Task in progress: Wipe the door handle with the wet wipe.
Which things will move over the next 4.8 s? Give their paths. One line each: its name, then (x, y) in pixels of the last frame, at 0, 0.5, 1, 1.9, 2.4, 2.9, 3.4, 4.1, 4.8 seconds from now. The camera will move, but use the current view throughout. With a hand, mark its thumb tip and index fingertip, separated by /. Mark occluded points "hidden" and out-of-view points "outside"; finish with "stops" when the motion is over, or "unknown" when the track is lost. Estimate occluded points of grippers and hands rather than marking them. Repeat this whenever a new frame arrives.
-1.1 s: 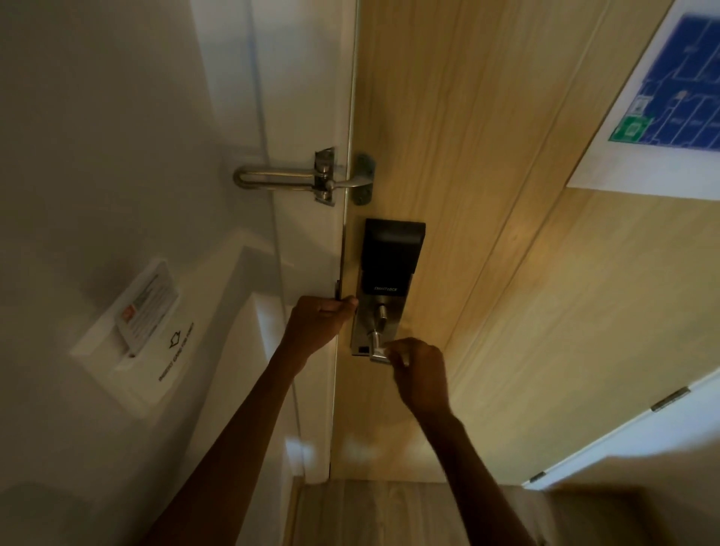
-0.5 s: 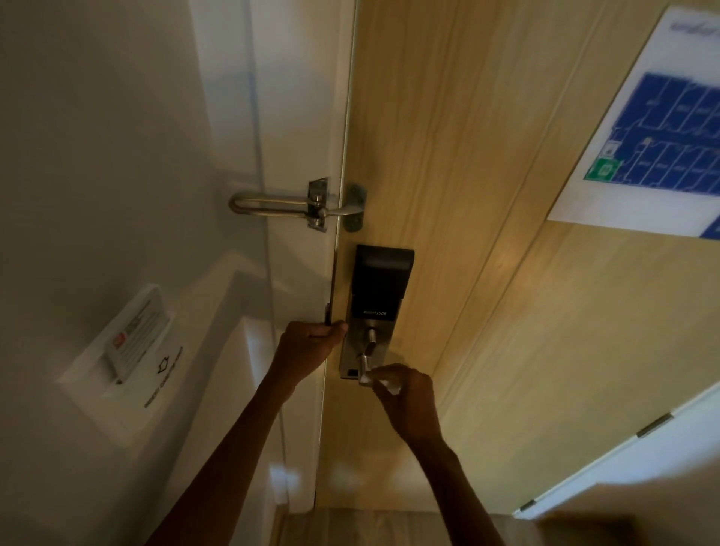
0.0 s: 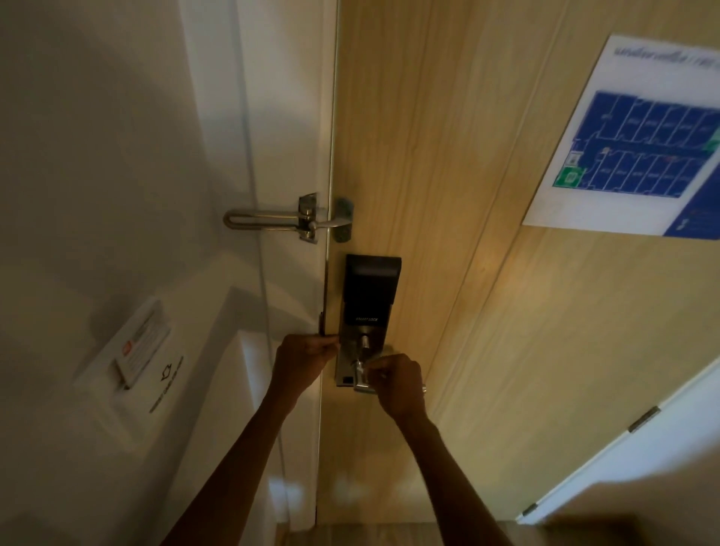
white wet wipe: (369, 369) (374, 389) (401, 392) (371, 388) (415, 399) (416, 412) (355, 399) (371, 402) (415, 392)
left hand: (335, 344)/(336, 335) (333, 357)/(335, 350) (335, 362)/(338, 357) (343, 364)/(343, 361) (342, 358)/(342, 352) (341, 357)/(344, 353) (337, 353)/(342, 373) (335, 353)/(333, 383) (338, 353)/(343, 374)
right hand: (370, 371)/(365, 369) (372, 388)/(362, 386) (397, 392)/(389, 386) (373, 399)/(367, 383) (413, 380)/(408, 389) (417, 407)/(418, 404) (363, 404)/(355, 393) (370, 409)/(360, 401) (413, 400)/(422, 391)

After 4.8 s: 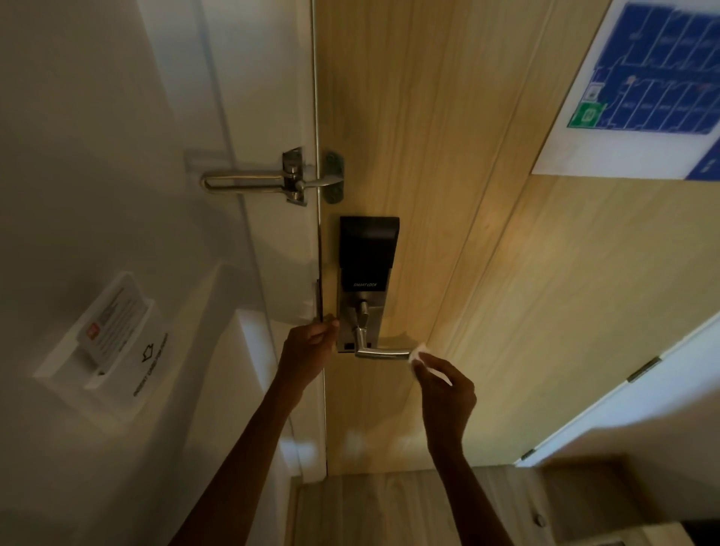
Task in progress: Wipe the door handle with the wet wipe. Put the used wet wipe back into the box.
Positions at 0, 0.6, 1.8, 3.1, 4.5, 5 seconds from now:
white wet wipe: (417, 355) (361, 354) (379, 337) (433, 353) outside outside
left hand: (337, 320)/(343, 341) (330, 315)/(336, 326) (334, 314)/(343, 321) (336, 319)/(339, 333) (630, 416)/(639, 423) outside
right hand: (416, 363)/(424, 354) (351, 355)/(355, 346) (371, 329)/(366, 333) (431, 342)/(426, 355) outside outside

